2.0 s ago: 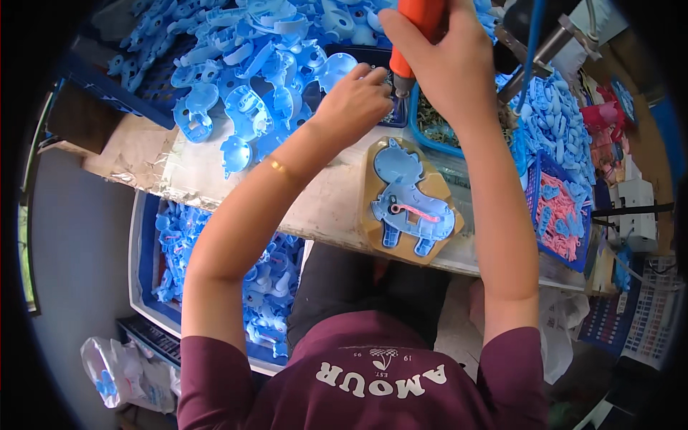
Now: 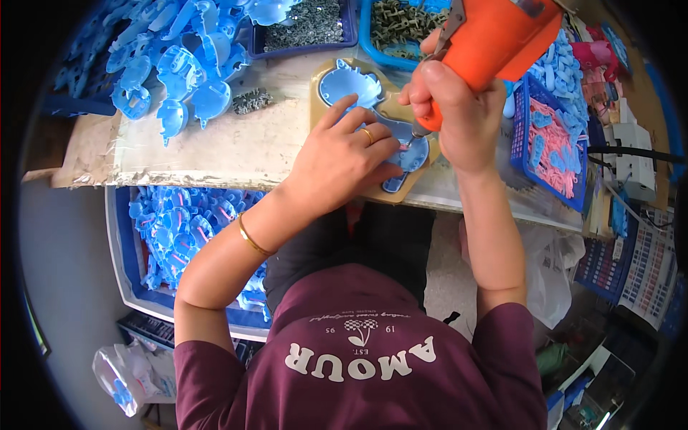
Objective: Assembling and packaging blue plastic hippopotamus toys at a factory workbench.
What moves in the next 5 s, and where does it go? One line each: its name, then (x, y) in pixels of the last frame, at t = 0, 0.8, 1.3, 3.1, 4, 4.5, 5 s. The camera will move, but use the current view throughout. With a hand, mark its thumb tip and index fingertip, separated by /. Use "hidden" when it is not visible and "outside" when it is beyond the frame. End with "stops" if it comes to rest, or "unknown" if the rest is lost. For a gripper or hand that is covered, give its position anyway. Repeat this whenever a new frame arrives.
orange electric screwdriver: (489, 45) outside hidden hidden hidden hidden hidden
blue plastic leg piece: hidden hidden hidden hidden (464, 140) (383, 157) (362, 154)
left hand: (389, 169)/(394, 145) (377, 170)/(385, 146) (348, 169)/(360, 143) (318, 181)/(323, 175) (400, 203)/(439, 174) (361, 189)/(388, 162) (347, 192)/(368, 170)

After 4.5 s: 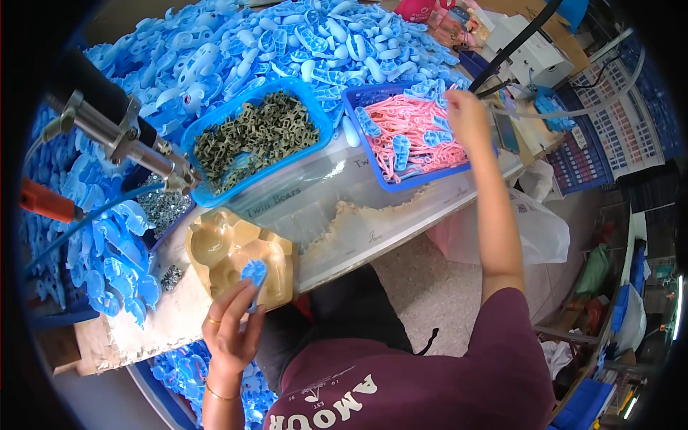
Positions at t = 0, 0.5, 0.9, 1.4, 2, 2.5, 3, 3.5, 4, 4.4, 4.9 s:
blue plastic leg piece: (253, 279) (246, 281) (266, 270) (271, 266) (322, 252) (563, 127) hidden hidden hidden hidden hidden
blue plastic leg piece: hidden (447, 96) (288, 249) (284, 239) (368, 276) (564, 147) (518, 158) (457, 155) (396, 199) (318, 256) (277, 287)
blue plastic leg piece: (436, 138) (436, 138) (436, 138) (436, 138) (436, 138) (436, 138) (436, 138) (436, 138) (368, 198) (295, 266) (244, 285)
left hand: (258, 307)/(251, 286) (257, 311)/(252, 293) (279, 300)/(273, 280) (285, 297)/(276, 275) (309, 295)/(327, 274) (346, 289)/(361, 273) (331, 293)/(342, 280) (333, 297)/(344, 284) (321, 299)/(330, 285) (331, 323)/(337, 312) (301, 331)/(300, 324)
right hand: (443, 108)/(440, 100) (455, 101)/(455, 93) (288, 241)/(279, 221) (283, 226)/(277, 213) (339, 265)/(321, 250) (561, 140)/(557, 139) (514, 142)/(509, 143) (448, 140)/(440, 128) (436, 135)/(422, 123) (292, 247)/(292, 231) (236, 282)/(230, 266)

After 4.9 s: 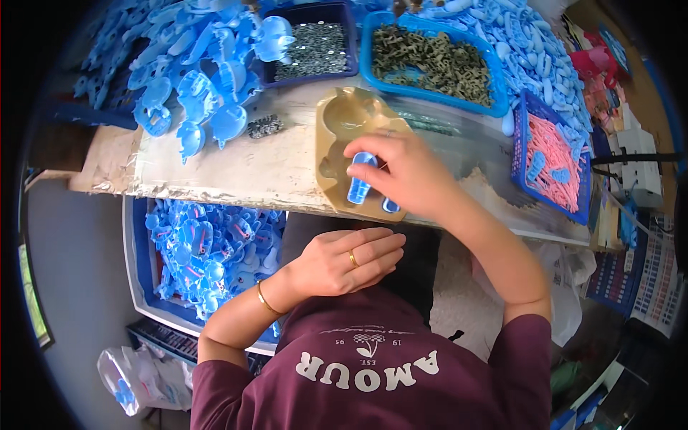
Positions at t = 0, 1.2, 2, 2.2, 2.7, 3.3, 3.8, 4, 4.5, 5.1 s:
blue hippo shell half: hidden (352, 123) (375, 158) (374, 157) (371, 163) (375, 160) (377, 163) (371, 162) (368, 157) (368, 157)
blue plastic leg piece: (360, 180) (353, 194) stops
small olive plastic clip: hidden hidden hidden hidden hidden hidden hidden hidden (474, 64) (398, 153)
left hand: (382, 258)/(398, 250) (298, 167)/(287, 112) (368, 189)/(373, 140) (371, 188)/(374, 139) (368, 192)/(374, 142) (376, 195)/(378, 142) (385, 203)/(382, 144) (381, 204)/(377, 146) (391, 175)/(395, 135) (394, 150)/(399, 142)
right hand: (354, 171)/(355, 153) (389, 167)/(376, 142) (400, 193)/(402, 144) (397, 194)/(402, 145) (393, 199)/(399, 147) (407, 199)/(414, 152) (410, 197)/(415, 154) (463, 97)/(461, 87) (470, 66)/(469, 61) (542, 124)/(542, 118)

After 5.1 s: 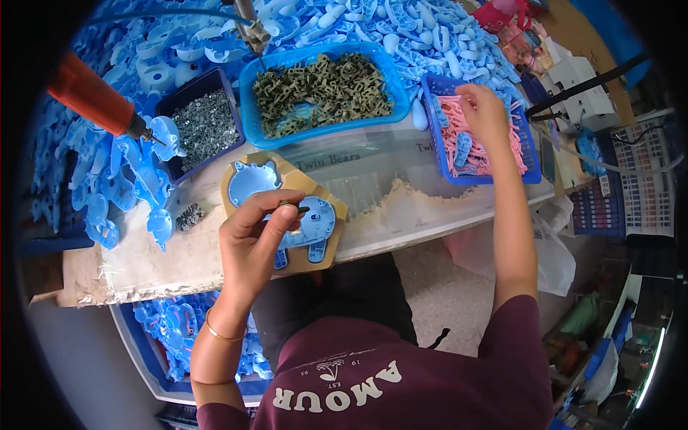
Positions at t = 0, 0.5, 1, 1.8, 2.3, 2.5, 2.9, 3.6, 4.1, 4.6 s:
orange electric screwdriver: (92, 96) (92, 96) (92, 96) (92, 96) (92, 96) (92, 96) (92, 96) (92, 96) (116, 98) (189, 55)
small olive plastic clip: (298, 209) (285, 204) (297, 201) (290, 218) (272, 218) hidden hidden hidden (254, 229) (254, 229)
pink lever with ring end: hidden (462, 90) (290, 213) (283, 231) (267, 231) stops
left hand: (291, 209)/(296, 196) (270, 199)/(279, 189) (281, 201)/(289, 200) (272, 214)/(286, 214) (230, 218)/(231, 205) (267, 244)/(263, 227) (283, 255)/(276, 232) (279, 249)/(272, 227) (228, 183)/(224, 175) (220, 134)/(220, 138)
right hand: (455, 99)/(453, 93) (463, 85)/(461, 84) (316, 208)/(306, 193) (305, 232)/(299, 222) (285, 228)/(283, 221) (289, 225)/(286, 220) (301, 223)/(301, 217) (271, 217)/(245, 181) (79, 93)/(96, 52) (151, 72)/(162, 33)

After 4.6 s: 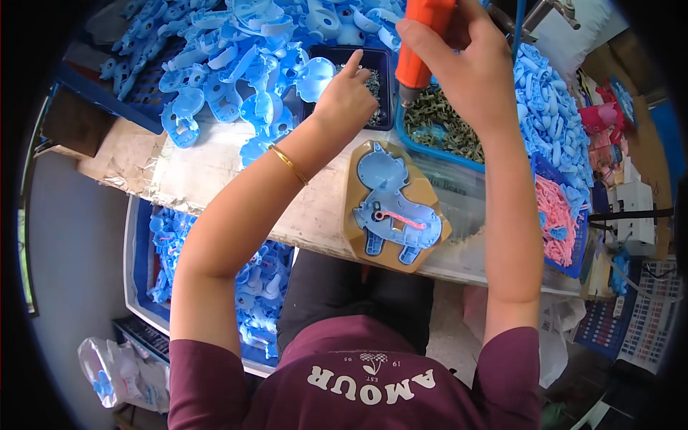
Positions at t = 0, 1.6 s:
orange electric screwdriver: (424, 34) (494, 107)
left hand: (357, 107)/(353, 110) (409, 206)/(408, 193)
right hand: (403, 24)/outside (438, 115)/(428, 99)

